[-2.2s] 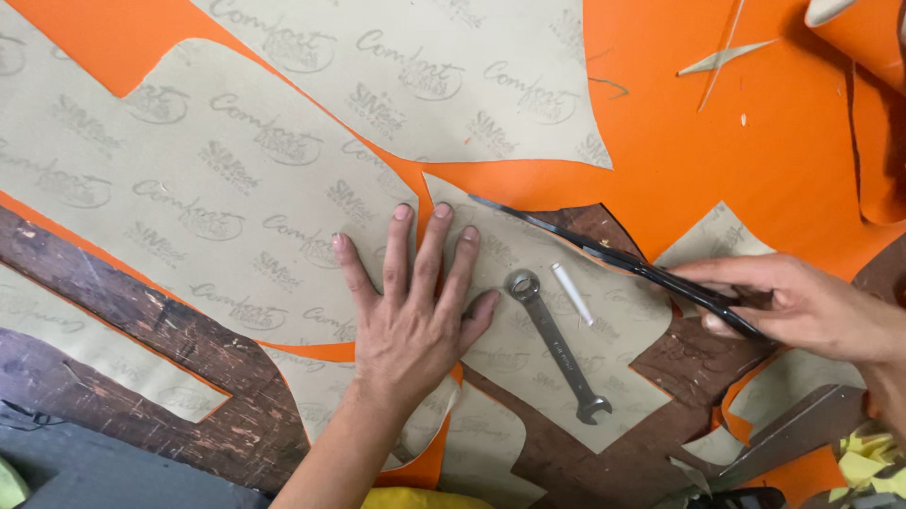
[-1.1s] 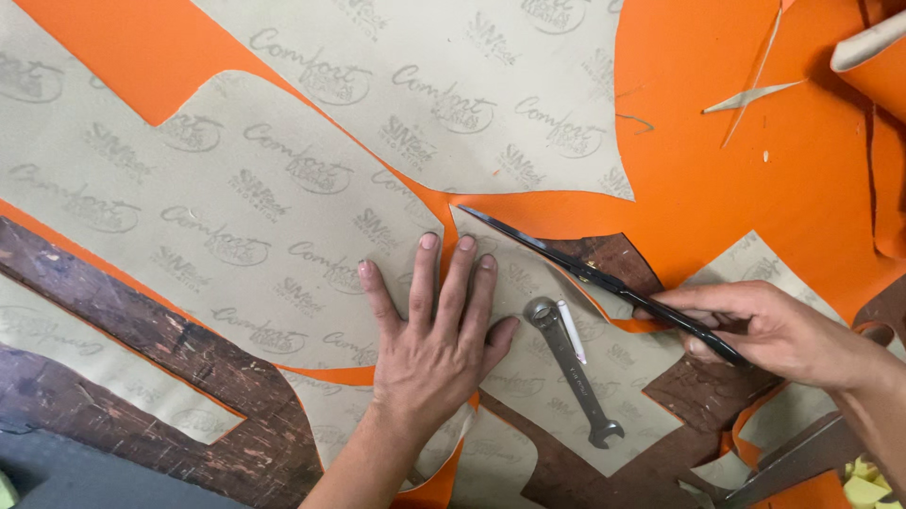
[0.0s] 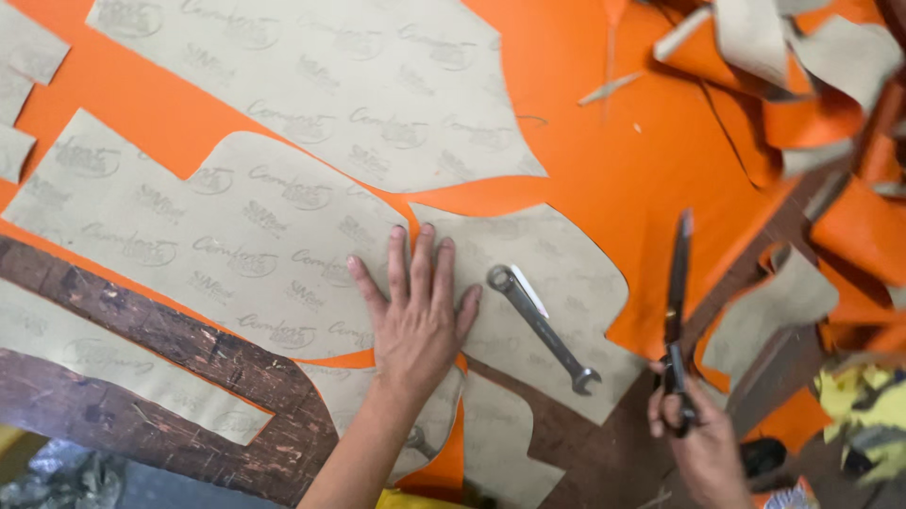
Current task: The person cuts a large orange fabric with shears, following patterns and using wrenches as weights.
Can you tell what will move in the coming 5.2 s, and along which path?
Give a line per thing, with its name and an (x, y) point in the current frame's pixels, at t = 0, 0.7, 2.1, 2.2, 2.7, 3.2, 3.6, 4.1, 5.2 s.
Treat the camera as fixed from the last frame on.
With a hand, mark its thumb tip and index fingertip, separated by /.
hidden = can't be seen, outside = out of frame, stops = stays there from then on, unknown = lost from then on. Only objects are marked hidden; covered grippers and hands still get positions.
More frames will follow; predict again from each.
black tailor's shears: (674, 339) (598, 420) (552, 404) stops
small shiny ratchet wrench: (419, 441) (419, 441) (419, 441) (419, 441) (376, 414) (410, 427) (470, 452) outside outside
left hand: (475, 287)/(443, 239) (500, 294)/(506, 290) (183, 424)/(200, 410) (125, 391)/(132, 377) outside outside outside outside (177, 298)/(174, 196)
right hand: (668, 405)/(659, 369) (563, 456)/(590, 446) (389, 425)/(406, 405) (381, 423)/(401, 407) (396, 441)/(405, 423) (420, 453)/(436, 434) (469, 474)/(481, 461) (124, 248)/(128, 235) (271, 265)/(319, 225)

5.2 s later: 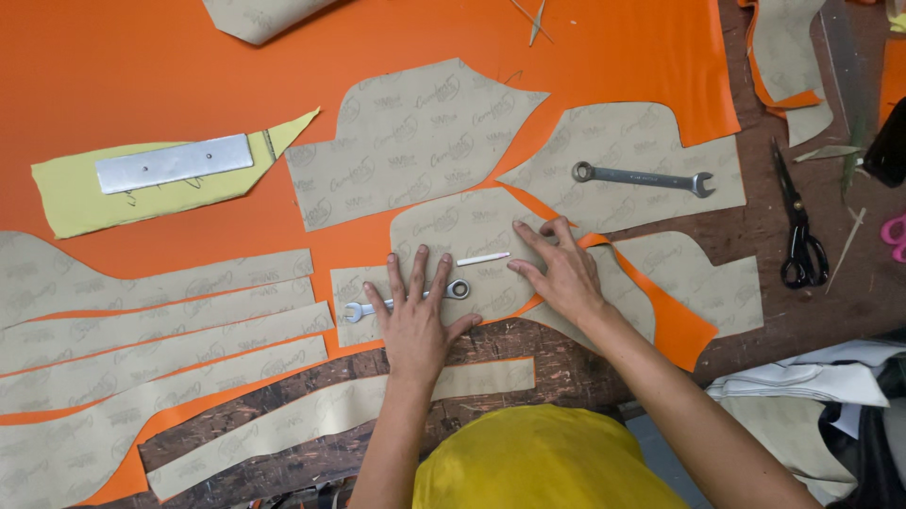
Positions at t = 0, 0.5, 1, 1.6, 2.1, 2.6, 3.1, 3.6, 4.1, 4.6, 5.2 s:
left hand: (479, 321)/(448, 253) (482, 317)/(449, 253) (485, 316)/(452, 252) (488, 317)/(454, 249) (491, 316)/(458, 247) (491, 312)/(458, 245) (492, 314)/(458, 246) (491, 316)/(456, 249) (488, 318)/(455, 250) (490, 321)/(458, 251) (467, 340)/(471, 312)
right hand: (511, 267)/(519, 225) (551, 259)/(558, 222) (608, 246)/(615, 221) (564, 270)/(561, 243) (549, 284)/(548, 249) (539, 287)/(545, 244) (530, 289)/(540, 245) (544, 286)/(552, 248) (593, 265)/(599, 233) (551, 288)/(551, 250) (662, 262)/(665, 243)

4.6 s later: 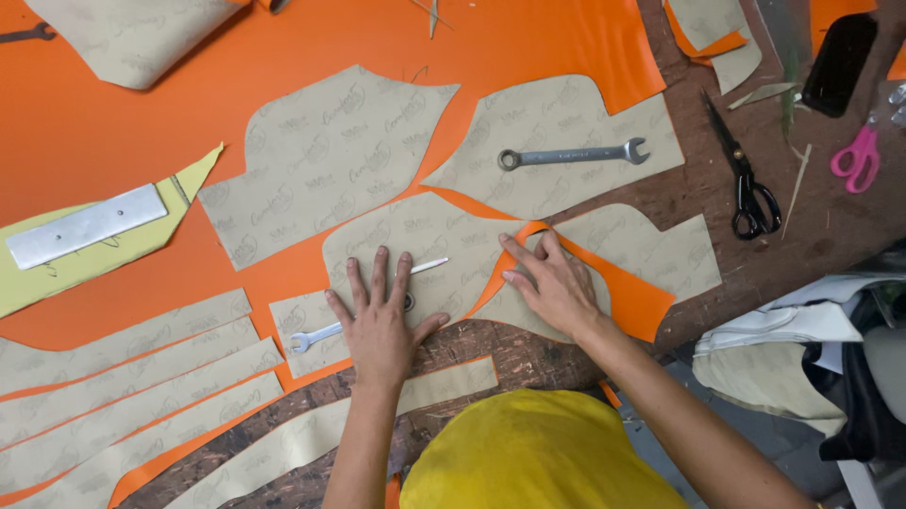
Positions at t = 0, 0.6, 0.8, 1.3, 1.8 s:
left hand: (448, 320)/(406, 253) (423, 345)/(422, 317) (493, 362)/(498, 338) (573, 291)/(560, 246) (589, 274)/(567, 262)
right hand: (507, 278)/(503, 239) (616, 239)/(619, 219) (682, 225)/(688, 199) (668, 197)/(653, 165) (702, 193)/(683, 176)

